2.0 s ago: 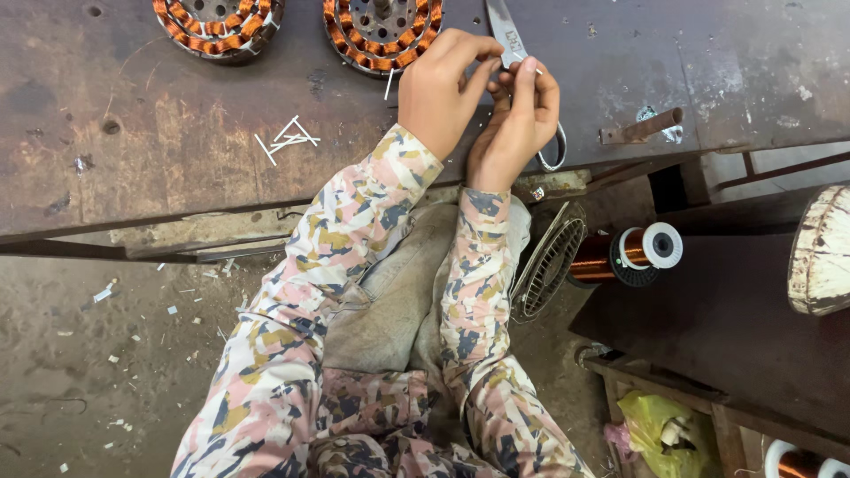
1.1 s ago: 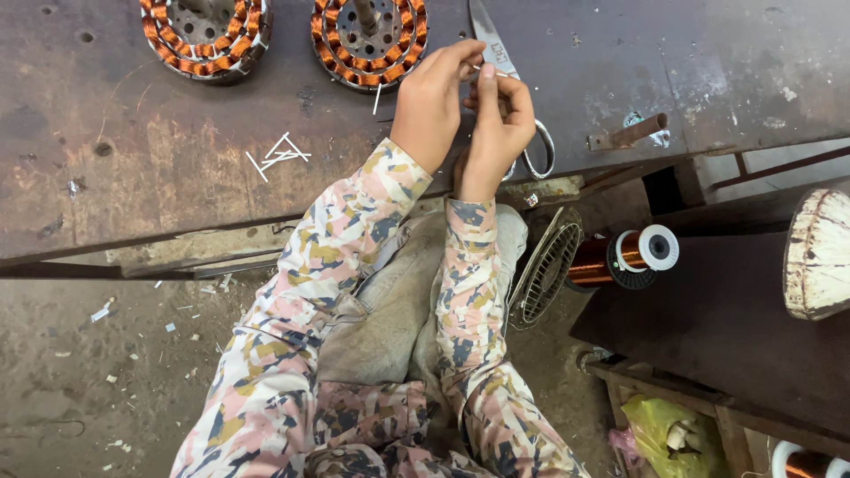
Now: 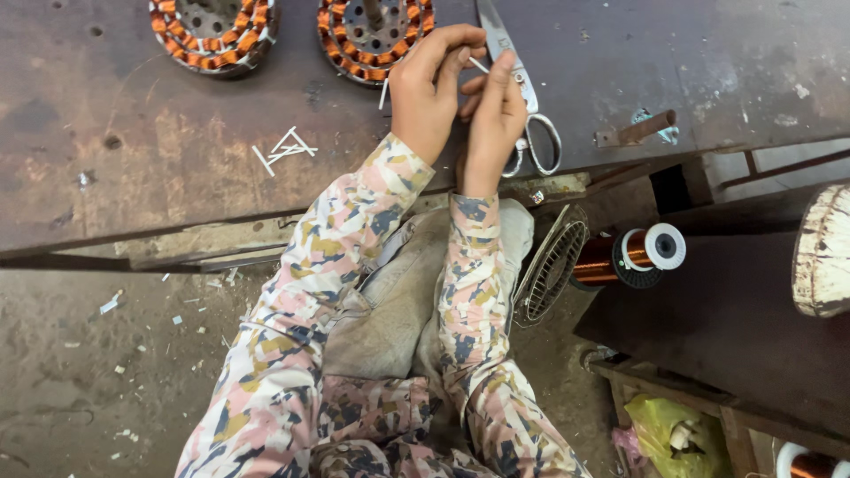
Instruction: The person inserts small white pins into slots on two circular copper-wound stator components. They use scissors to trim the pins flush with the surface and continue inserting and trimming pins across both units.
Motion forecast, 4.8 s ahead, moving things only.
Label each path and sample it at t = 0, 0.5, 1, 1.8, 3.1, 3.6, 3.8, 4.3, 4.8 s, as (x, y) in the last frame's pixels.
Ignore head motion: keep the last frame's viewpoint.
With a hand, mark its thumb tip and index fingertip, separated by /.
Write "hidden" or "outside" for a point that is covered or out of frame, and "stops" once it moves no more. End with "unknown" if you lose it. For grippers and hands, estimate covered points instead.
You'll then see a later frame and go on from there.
small white sleeve pin: (479, 65) (477, 62) (478, 58) hidden (416, 83) (414, 74) (425, 73) (415, 80) (416, 79)
left hand: (459, 49)/(471, 34) (454, 46)/(470, 32) (465, 47)/(479, 35) (427, 57)/(450, 34) (431, 134)/(426, 121) (400, 117)/(390, 109) (409, 121)/(401, 112) (423, 132)/(411, 124) (429, 131)/(419, 124)
right hand: (509, 63)/(470, 85) (501, 62)/(474, 88) (490, 61)/(482, 77) (512, 59)/(479, 89) (420, 106)/(428, 87) (413, 78)/(421, 72) (425, 71)/(432, 67) (417, 79)/(424, 77) (418, 77)/(423, 71)

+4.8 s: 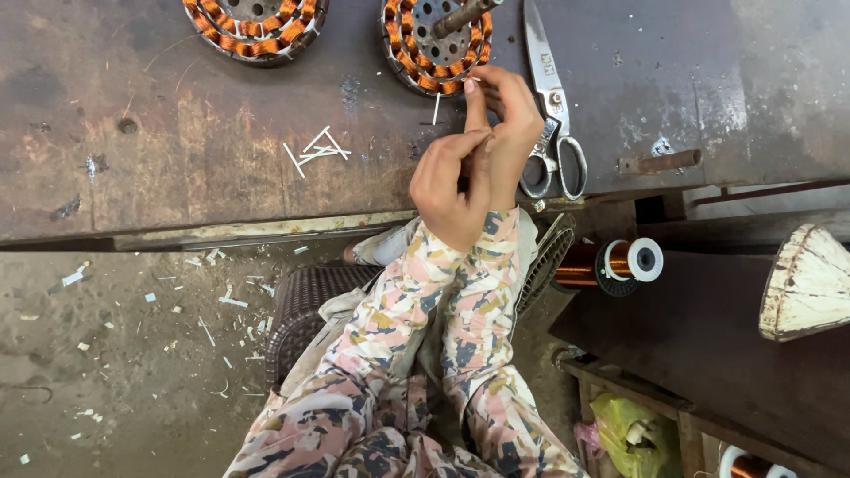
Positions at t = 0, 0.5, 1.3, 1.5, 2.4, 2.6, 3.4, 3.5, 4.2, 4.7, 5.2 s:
small white sleeve pin: (436, 108) (436, 108) (436, 108) (436, 108) (452, 91) (448, 92) hidden hidden hidden hidden hidden
left hand: (486, 143)/(478, 134) (487, 145)/(484, 136) (458, 154)/(442, 106) (447, 145)/(441, 131) (479, 158)/(489, 154) (482, 163)/(492, 160) (323, 173)/(281, 134) (321, 170)/(293, 130) (321, 138)/(301, 111) (330, 114)/(328, 88) (352, 125)/(339, 93)
right hand: (472, 77)/(478, 72) (476, 76)/(478, 73) (476, 87)/(483, 77) (468, 107)/(473, 98) (456, 96)/(461, 86) (449, 98)/(455, 87) (485, 149)/(486, 139) (480, 164)/(482, 149) (482, 188)/(479, 177) (476, 184)/(474, 173) (473, 173)/(473, 159)

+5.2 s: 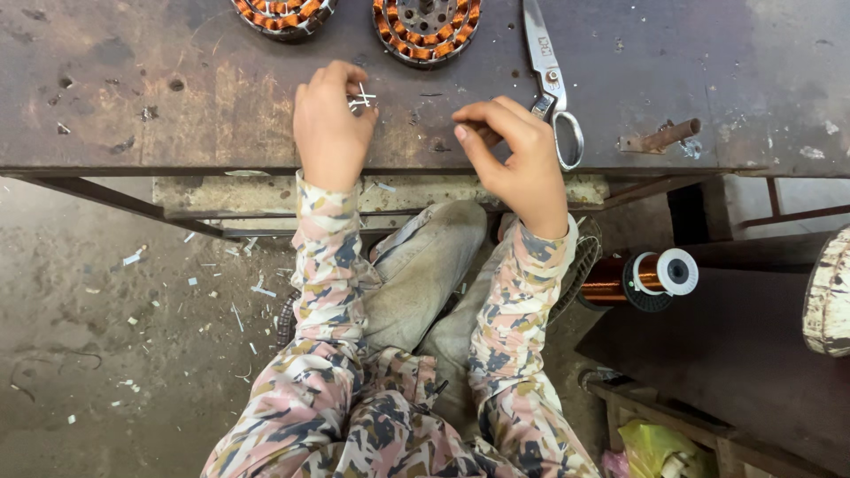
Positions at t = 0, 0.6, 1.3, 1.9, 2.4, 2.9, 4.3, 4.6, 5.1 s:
small white sleeve pin: (363, 94) (403, 87) (570, 87) (581, 79) (554, 69) (532, 65) (485, 67) (477, 72) (496, 66)
left hand: (365, 105)/(354, 73) (387, 101)/(387, 64) outside (447, 40)/(448, 33) (452, 25)/(451, 17) (459, 49)/(461, 38) (457, 79)/(462, 66) (453, 74)/(452, 60) (456, 72)/(467, 76)
right hand: (460, 129)/(459, 116) (460, 122)/(464, 117) (578, 74)/(577, 85) (581, 77)/(585, 79) (553, 73)/(554, 72) (522, 69)/(535, 59) (481, 70)/(496, 59) (473, 75)/(489, 63) (493, 70)/(502, 58)

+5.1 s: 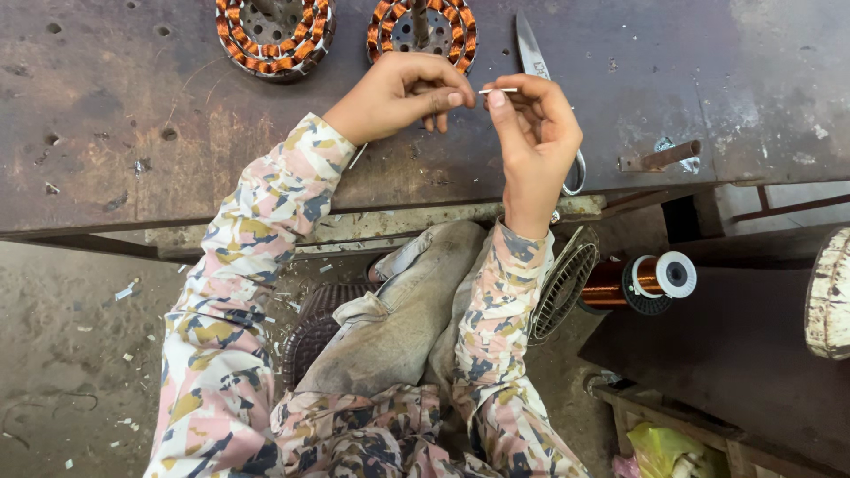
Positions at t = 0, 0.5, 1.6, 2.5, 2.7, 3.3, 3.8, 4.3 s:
small white sleeve pin: (498, 90) (479, 93) (471, 89) (448, 75) (450, 70) hidden hidden hidden
left hand: (457, 98)/(469, 100) (459, 103)/(465, 98) (454, 95)/(462, 81) (434, 74)/(438, 61) (447, 90)/(454, 62) (435, 45)/(432, 37) (440, 53)/(443, 38) (443, 58)/(442, 38)
right hand: (495, 95)/(504, 82) (472, 96)/(488, 86) (471, 93)/(477, 82) (487, 89)/(494, 93) (478, 90)/(483, 94) (494, 87)/(499, 81) (438, 103)/(442, 61) (415, 98)/(412, 44)

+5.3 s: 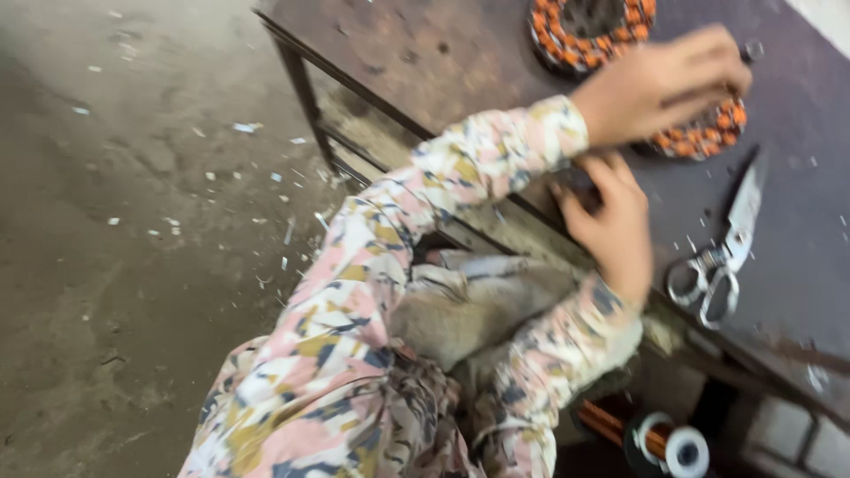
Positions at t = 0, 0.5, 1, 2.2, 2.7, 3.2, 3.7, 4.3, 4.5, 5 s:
small white sleeve pin: hidden (559, 172) (566, 172) (733, 206) (762, 197) (754, 191) (742, 185) stops
right hand: (560, 188)/(573, 156) (581, 181)/(586, 172) (585, 183)/(591, 178) (727, 217)/(734, 203) (751, 202)/(764, 199) (745, 192)/(759, 192) (733, 188)/(743, 186) stops

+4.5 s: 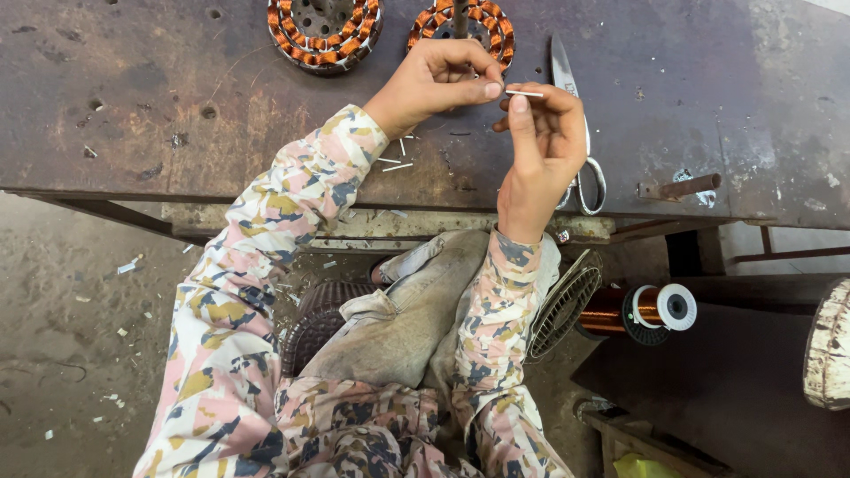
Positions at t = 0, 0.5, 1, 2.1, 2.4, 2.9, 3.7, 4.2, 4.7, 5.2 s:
small white sleeve pin: (525, 93) (523, 93) (513, 86) (518, 98) (516, 98) (514, 94) (517, 81) (490, 100) (488, 105) (498, 128)
left hand: (491, 92)/(494, 87) (493, 93)/(495, 87) (497, 97)/(499, 82) (490, 109)/(498, 95) (488, 97)/(495, 86) (489, 95)/(494, 82) (490, 78)/(499, 65) (470, 92)/(482, 79) (473, 104)/(482, 91) (484, 115)/(506, 107)
right hand: (519, 100)/(530, 93) (519, 100)/(530, 92) (512, 92)/(522, 85) (521, 100)/(526, 94) (519, 100)/(524, 93) (519, 99)/(524, 98) (528, 97)/(525, 90) (502, 106)/(503, 108) (496, 120)/(488, 123) (498, 147)/(500, 150)

